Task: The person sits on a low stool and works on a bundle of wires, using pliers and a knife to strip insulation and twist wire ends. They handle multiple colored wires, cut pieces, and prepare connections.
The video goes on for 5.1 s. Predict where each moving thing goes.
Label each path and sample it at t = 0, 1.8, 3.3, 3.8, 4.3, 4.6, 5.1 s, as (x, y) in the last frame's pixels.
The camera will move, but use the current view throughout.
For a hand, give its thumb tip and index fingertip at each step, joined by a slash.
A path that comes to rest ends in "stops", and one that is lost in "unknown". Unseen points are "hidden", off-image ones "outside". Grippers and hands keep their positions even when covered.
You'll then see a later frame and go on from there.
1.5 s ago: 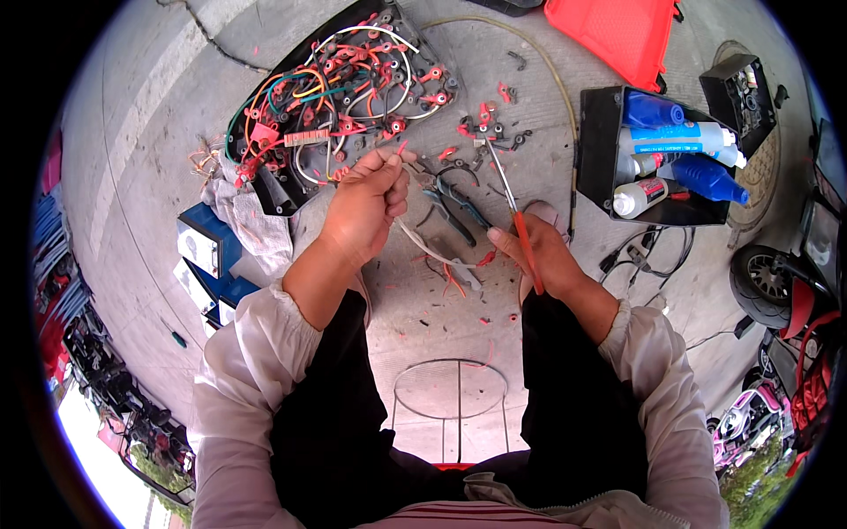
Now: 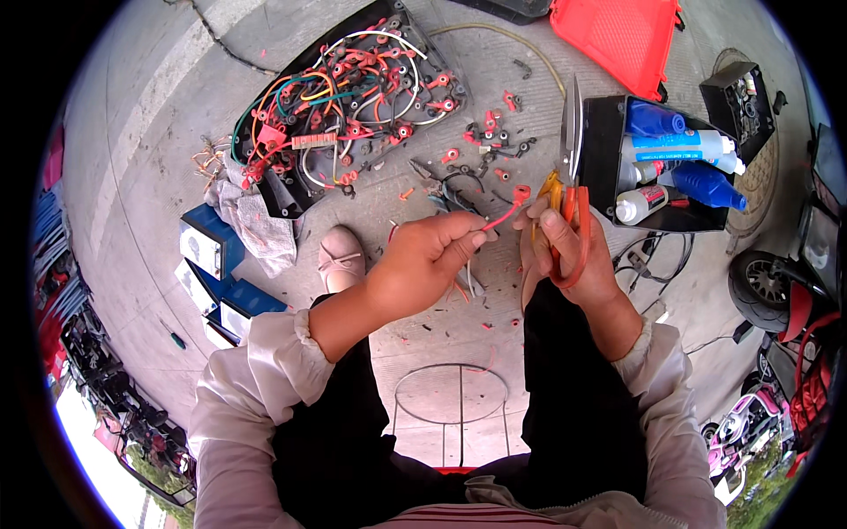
scissors with orange and yellow handles: (569, 192) (501, 223) (482, 235) outside outside outside outside
red wire: (498, 220) (424, 264) (455, 204) outside outside outside outside
left hand: (480, 241)/(484, 239) (433, 204)/(447, 214) (439, 225)/(452, 213) outside outside outside outside
right hand: (542, 216)/(538, 216) (487, 252)/(519, 222) (465, 269)/(501, 229) outside outside outside outside

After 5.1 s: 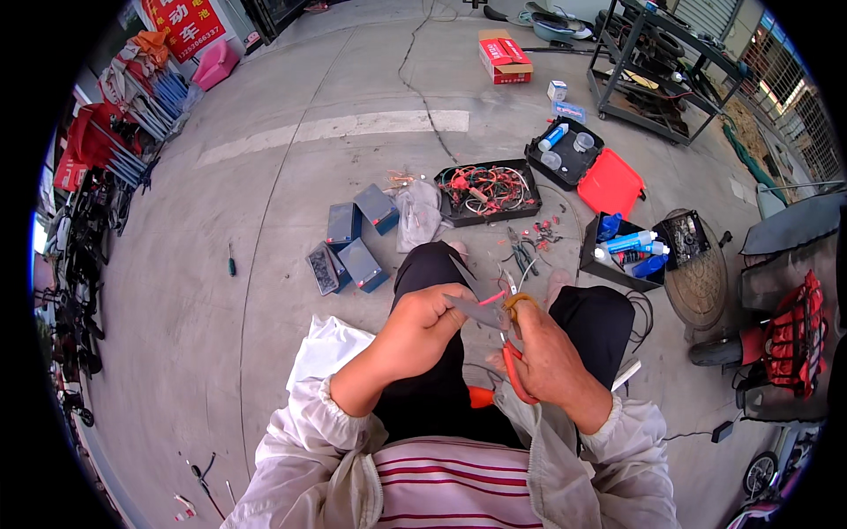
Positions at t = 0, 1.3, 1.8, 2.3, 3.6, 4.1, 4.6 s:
scissors with orange and yellow handles: (507, 328) (541, 318) (538, 316) (526, 326) (539, 319) stops
red wire: (487, 300) (522, 284) (433, 283) (429, 287) (429, 278) (438, 290) (442, 292)
left hand: (467, 310)/(474, 312) (509, 299)/(520, 299) (501, 294)/(512, 290) (513, 315)/(499, 306) (531, 310)/(503, 292) (534, 302)/(509, 301) (543, 307)/(501, 310)
right hand: (484, 358)/(518, 320) (526, 343)/(556, 312) (524, 340)/(551, 310) (507, 346)/(528, 322) (524, 332)/(533, 326) (517, 335)/(533, 325) (520, 337)/(527, 318)

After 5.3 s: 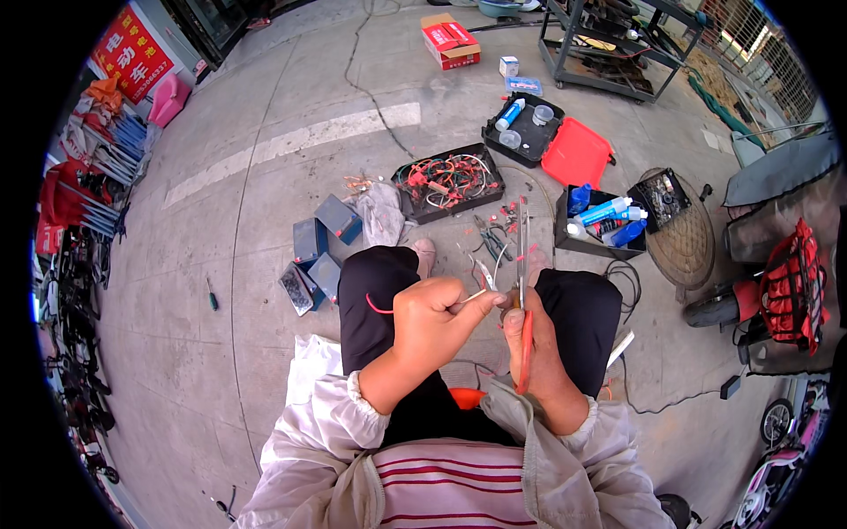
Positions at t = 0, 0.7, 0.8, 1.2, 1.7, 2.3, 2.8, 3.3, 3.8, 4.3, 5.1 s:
scissors with orange and yellow handles: (523, 298) (508, 300) (507, 301) (518, 291) (526, 241) (487, 317) (476, 324) stops
red wire: (386, 311) (470, 266) (466, 269) (453, 310) (434, 297) (445, 302) (430, 306) (379, 215) (390, 267) (379, 253) (488, 198)
left hand: (493, 296)/(453, 312) (490, 269)/(485, 262) (488, 269)/(484, 265) (465, 267)/(465, 264) (443, 254)/(445, 251) (457, 255)/(459, 262) (442, 255)/(444, 261) (351, 173)/(363, 173) (374, 231)/(372, 236) (370, 222)/(368, 225) (496, 164)/(497, 161)
right hand: (504, 312)/(500, 310) (496, 312)/(499, 309) (500, 309)/(497, 311) (521, 290)/(500, 314) (534, 214)/(504, 260) (497, 323)/(508, 315) (464, 258)/(454, 235) (490, 189)/(489, 185) (520, 194)/(518, 186) (503, 187)/(502, 180) (510, 155)/(503, 155)

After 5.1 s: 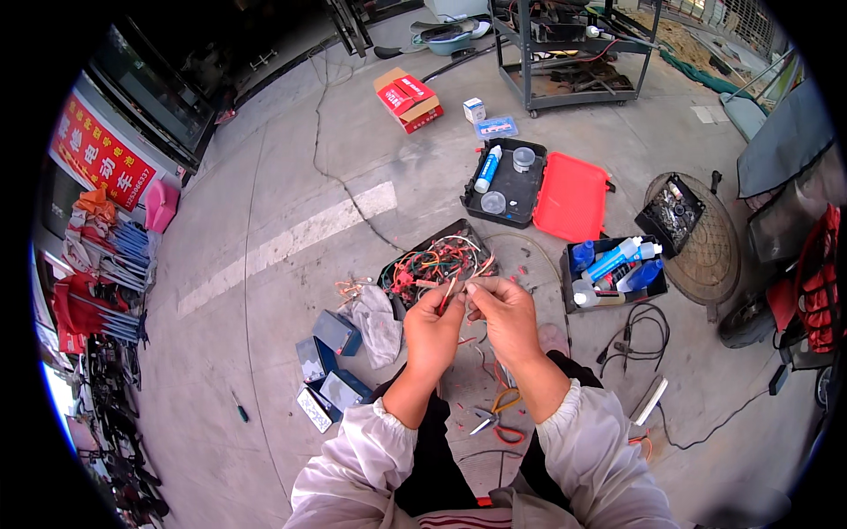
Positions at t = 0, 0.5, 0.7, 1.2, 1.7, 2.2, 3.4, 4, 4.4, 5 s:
red wire: (461, 340) (468, 329) (462, 330) (449, 358) (459, 342) (442, 345) hidden (435, 317) (426, 347) (414, 342)
left hand: (462, 296)/(464, 288) (470, 283)/(472, 282) (460, 284)/(464, 288) (455, 314)/(452, 319) (461, 291)/(466, 298) (455, 289)/(463, 303) (401, 271)/(425, 280) (429, 285)/(445, 300) (431, 290)/(449, 313) (424, 298)/(427, 300)
right hand: (473, 287)/(466, 286) (481, 284)/(477, 283) (474, 291)/(476, 288) (463, 320)/(460, 311) (478, 297)/(477, 293) (470, 315)/(475, 309) (433, 323)/(435, 318) (456, 317)/(459, 316) (465, 304)/(465, 303) (442, 312)/(433, 313)

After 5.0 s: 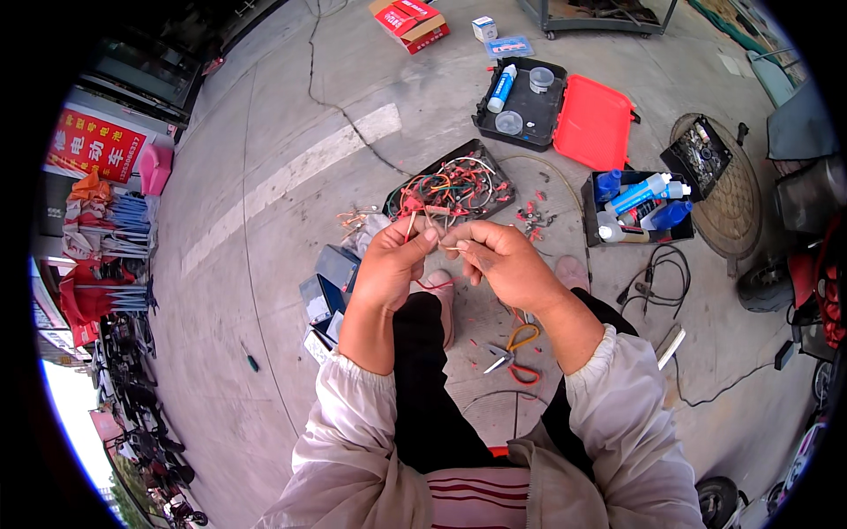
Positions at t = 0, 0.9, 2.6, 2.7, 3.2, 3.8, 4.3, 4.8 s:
red wire: (423, 283) (341, 255) (473, 259) (478, 252) (547, 263) (538, 288) (549, 274) (536, 278)
short white wire: hidden hidden (523, 288) (516, 283) (504, 311) (547, 277) (558, 278) (557, 301)
metal utility knife: hidden (513, 309) (523, 313) (522, 310) (520, 311) (571, 293) (568, 250) (546, 274)
left hand: (434, 229)/(438, 232) (319, 213)/(333, 212) (436, 243)/(438, 244) (440, 238)/(443, 239) (531, 247)/(532, 248) (526, 259)/(525, 260) (531, 264)/(531, 266) (523, 275)/(521, 276)
right hand: (457, 246)/(446, 247) (458, 243)/(463, 239) (522, 309)/(532, 304) (517, 309)/(527, 305) (521, 321)/(523, 310) (558, 292)/(567, 286) (567, 253)/(573, 256) (554, 274)/(555, 271)

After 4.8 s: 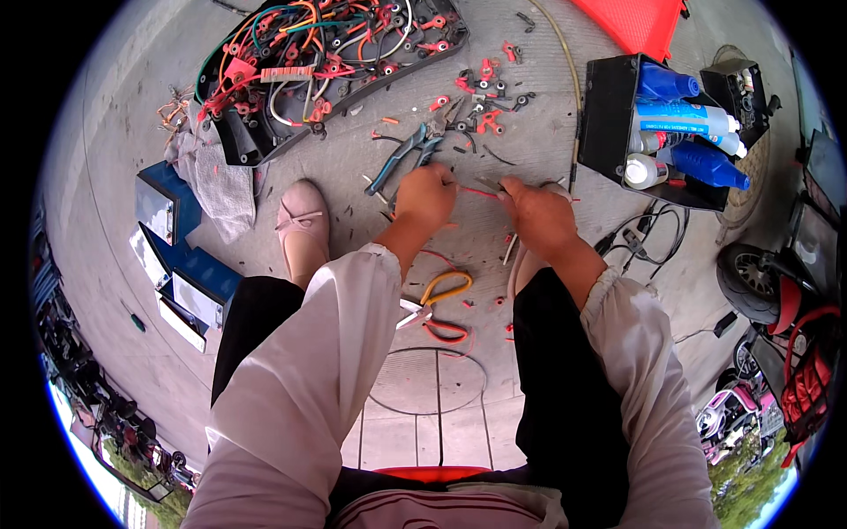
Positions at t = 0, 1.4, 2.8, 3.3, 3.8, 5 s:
metal utility knife: (494, 188) (476, 190) (473, 189) (472, 189) (474, 191) hidden
right hand: (513, 198)/(515, 192) (497, 206)/(488, 196) (496, 221)/(488, 198) (494, 216)/(485, 196) (496, 220)/(486, 196) (500, 203)/(498, 197)

